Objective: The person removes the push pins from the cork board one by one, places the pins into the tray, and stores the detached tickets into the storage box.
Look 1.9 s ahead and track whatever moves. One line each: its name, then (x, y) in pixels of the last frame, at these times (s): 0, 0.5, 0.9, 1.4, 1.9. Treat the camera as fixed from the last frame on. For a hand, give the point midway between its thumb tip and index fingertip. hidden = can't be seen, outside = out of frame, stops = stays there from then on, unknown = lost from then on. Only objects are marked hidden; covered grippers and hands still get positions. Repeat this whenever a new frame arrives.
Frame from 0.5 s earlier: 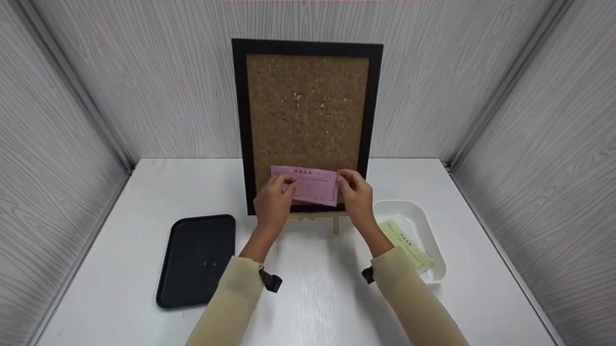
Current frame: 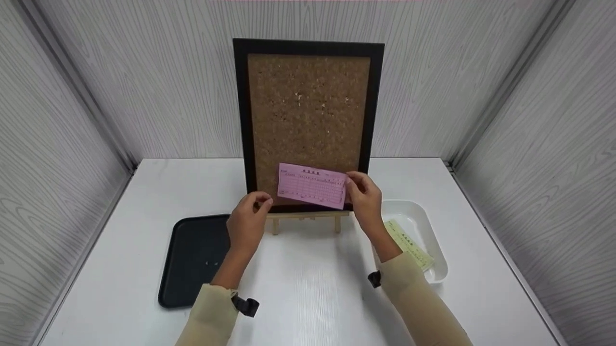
pink paper ticket: (312, 185) (328, 189) (343, 194) (376, 207) (398, 217)
small metal push pin: (270, 199) (235, 220) (219, 236) (210, 248) (204, 262)
left hand: (267, 194) (233, 215) (215, 230) (206, 242) (200, 253)
right hand: (343, 173) (359, 178) (377, 185) (409, 202) (431, 217)

